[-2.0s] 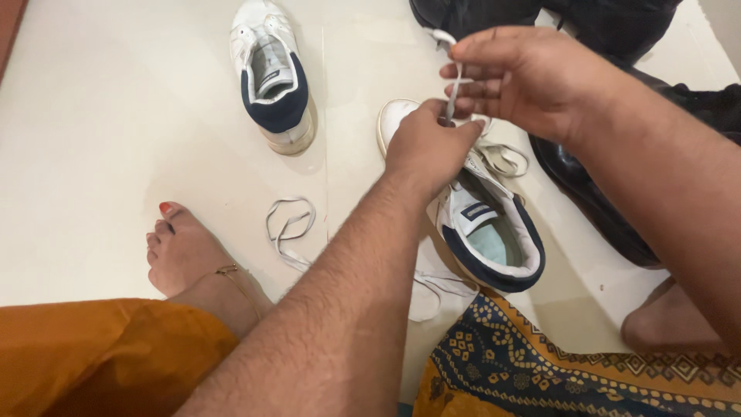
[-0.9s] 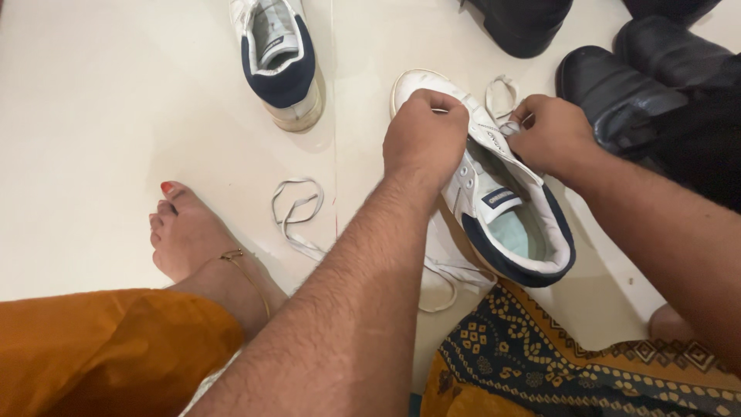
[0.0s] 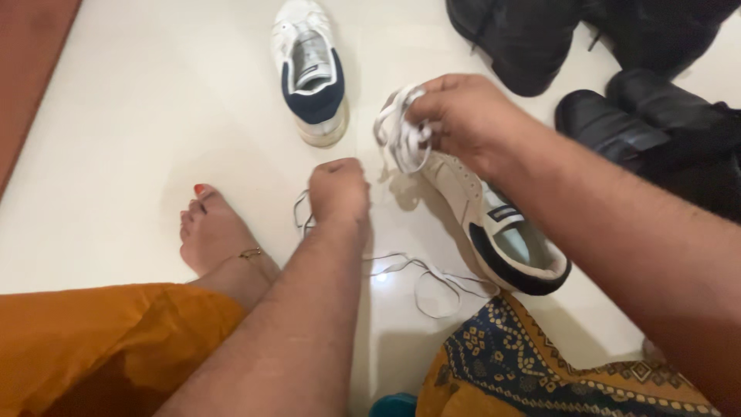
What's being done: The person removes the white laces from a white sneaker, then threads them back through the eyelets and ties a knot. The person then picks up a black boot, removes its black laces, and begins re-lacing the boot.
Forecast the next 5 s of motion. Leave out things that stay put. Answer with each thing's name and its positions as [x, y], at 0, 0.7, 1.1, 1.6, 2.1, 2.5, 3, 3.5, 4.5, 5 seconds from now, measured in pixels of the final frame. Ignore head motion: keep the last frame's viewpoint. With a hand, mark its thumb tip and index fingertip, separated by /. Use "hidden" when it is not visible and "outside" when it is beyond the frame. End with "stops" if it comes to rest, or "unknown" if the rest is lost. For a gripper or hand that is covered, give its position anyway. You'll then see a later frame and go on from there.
white sneaker with navy heel: [492, 220] [492, 220] [496, 202] [489, 196] [479, 190] [489, 132] [538, 78] [568, 48] [494, 31] [494, 31]
white shoelace: [403, 130] [406, 238] stops
left hand: [354, 160]/[362, 167] [315, 181]/[318, 189] [412, 179]/[408, 191] [446, 201]/[445, 223] [429, 184]/[437, 199] [439, 153]/[442, 159] [496, 189]/[497, 186] [529, 187]/[529, 185] [519, 182]/[519, 186] [510, 176]/[515, 178]
right hand: [411, 114]/[413, 102] [404, 149]/[393, 143] [484, 137]/[489, 128] [516, 218]/[537, 197] [521, 229]/[516, 230] [536, 154]/[523, 145] [576, 110]/[561, 100] [559, 90]/[571, 87] [644, 110]/[639, 121] [678, 123]/[668, 105]

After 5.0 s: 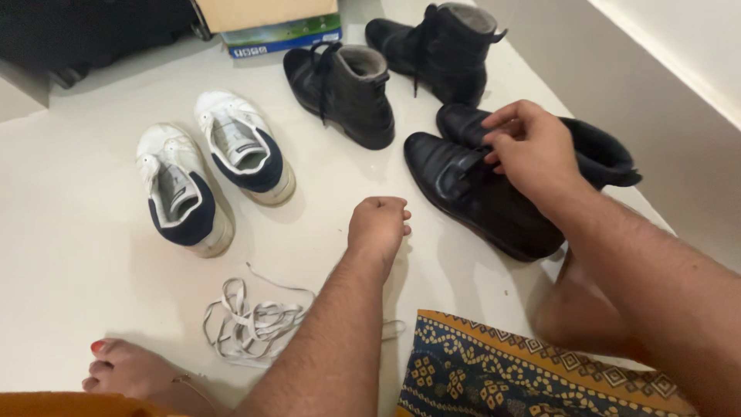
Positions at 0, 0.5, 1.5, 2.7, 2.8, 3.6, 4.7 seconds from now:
black lace-up ankle boot: [492, 199] [519, 169] [529, 194] [401, 197] [399, 196] [374, 208] [387, 206]
left hand: [396, 204]/[404, 205] [401, 202]/[404, 208] [401, 204]/[405, 209] [399, 188]/[406, 180] [401, 184]/[411, 177] [398, 159]/[393, 168] [376, 162]/[388, 178]
right hand: [500, 142]/[491, 130] [564, 150]/[586, 118] [556, 179]/[548, 157] [438, 149]/[439, 164] [433, 148]/[433, 162] [430, 148]/[422, 139] [434, 162]/[426, 160]

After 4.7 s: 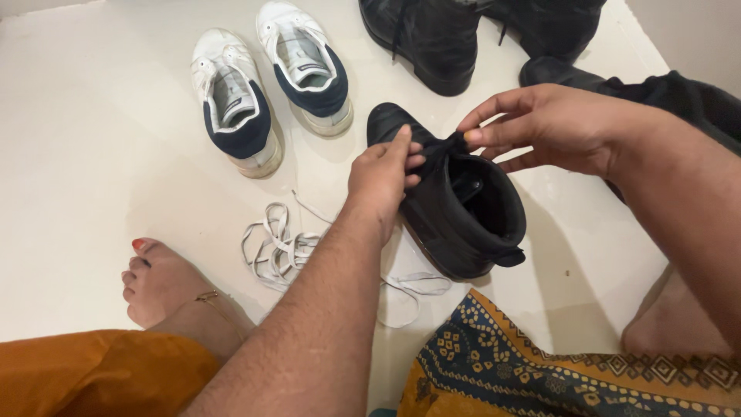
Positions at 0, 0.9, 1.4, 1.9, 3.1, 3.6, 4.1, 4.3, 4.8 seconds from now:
black lace-up ankle boot: [452, 199] [448, 195] [449, 196] [448, 196] [450, 196] [452, 197] [448, 194] [458, 188] [469, 207]
left hand: [406, 132]/[419, 150] [380, 169]/[392, 183] [390, 161]/[402, 173] [398, 160]/[408, 173] [430, 137]/[432, 148] [444, 136]/[439, 141] [393, 151]/[404, 160] [393, 149]/[403, 159] [413, 152]/[413, 143]
right hand: [478, 135]/[465, 131] [495, 116]/[482, 122] [473, 148]/[470, 143] [467, 144]/[454, 136] [488, 116]/[487, 106] [476, 119]/[482, 99] [479, 191]/[484, 167] [499, 168]/[499, 165] [516, 137]/[481, 148]

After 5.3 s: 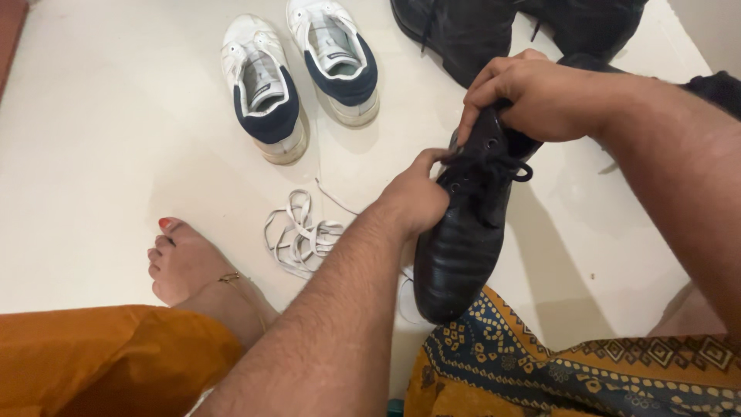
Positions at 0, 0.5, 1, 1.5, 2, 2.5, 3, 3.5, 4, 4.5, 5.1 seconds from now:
black lace-up ankle boot: [472, 208] [457, 203] [451, 192] [451, 188] [449, 174] [446, 170] stops
left hand: [440, 196]/[445, 159] [417, 170]/[399, 177] [352, 141]/[343, 151] [407, 169]/[405, 163] [413, 182]/[402, 175] [415, 155]/[401, 151] [410, 152]/[414, 163] [386, 136]/[411, 165] [348, 161]/[369, 191] [392, 153]/[398, 177] [353, 150]/[356, 166]
right hand: [506, 123]/[462, 138] [486, 112]/[449, 125] [461, 117]/[426, 85] [483, 107]/[497, 110] [465, 85]/[479, 74] [471, 95]/[472, 129] [427, 170]/[454, 137] [471, 144]/[462, 137] [522, 121]/[514, 116] [456, 170]/[463, 164] [484, 141]/[489, 143]

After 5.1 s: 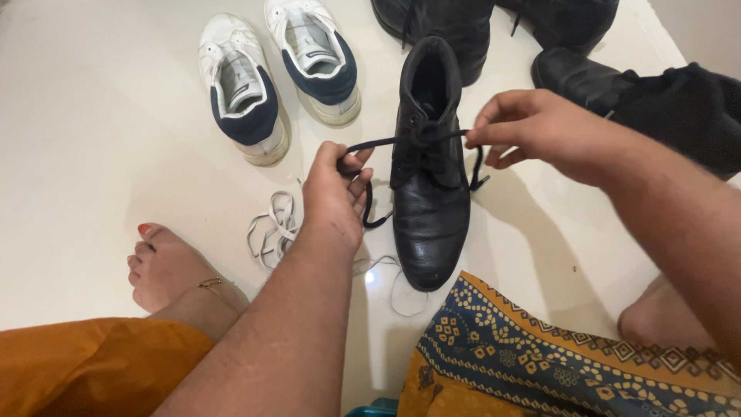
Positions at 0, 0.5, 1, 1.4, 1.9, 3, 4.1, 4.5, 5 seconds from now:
left hand: [343, 147]/[346, 163] [323, 156]/[332, 169] [355, 186]/[323, 166] [398, 167]/[387, 145] [421, 159]/[408, 144] [401, 126]/[416, 149] [397, 144]/[390, 151] [348, 133]/[339, 133] [351, 139]/[359, 149]
right hand: [473, 137]/[479, 139] [515, 146]/[523, 150] [446, 154]/[457, 141] [435, 151]/[453, 139] [456, 122]/[467, 116] [460, 190]/[447, 199] [421, 147]/[432, 162] [455, 151]/[470, 143] [429, 134]/[440, 153]

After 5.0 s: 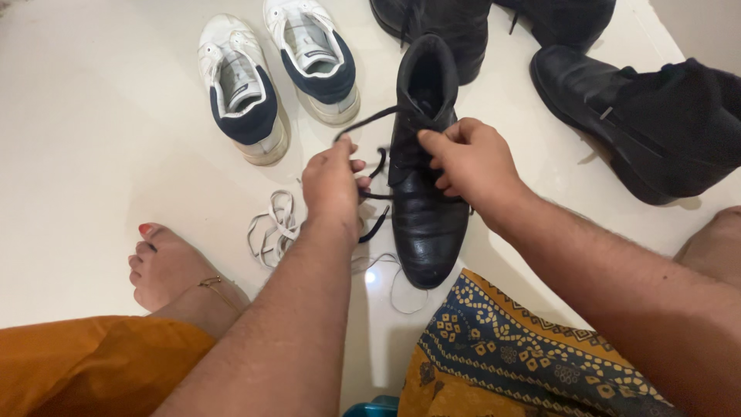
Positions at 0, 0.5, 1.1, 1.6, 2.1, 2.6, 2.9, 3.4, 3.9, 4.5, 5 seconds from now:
left hand: [346, 140]/[354, 149] [380, 154]/[383, 160] [328, 132]/[339, 150] [321, 136]/[315, 159] [349, 159]/[337, 171] [412, 129]/[400, 122] [414, 133]/[403, 117] [416, 135]/[410, 120] [413, 133]/[405, 122] [422, 135]/[412, 113] [407, 127]/[396, 117]
right hand: [423, 133]/[436, 152] [413, 138]/[431, 148] [441, 134]/[462, 124] [539, 140]/[542, 137] [521, 160]/[526, 151] [439, 140]/[442, 118] [434, 140]/[444, 120] [435, 141]/[446, 122] [442, 135]/[451, 121] [434, 145]/[445, 115] [449, 123]/[460, 108]

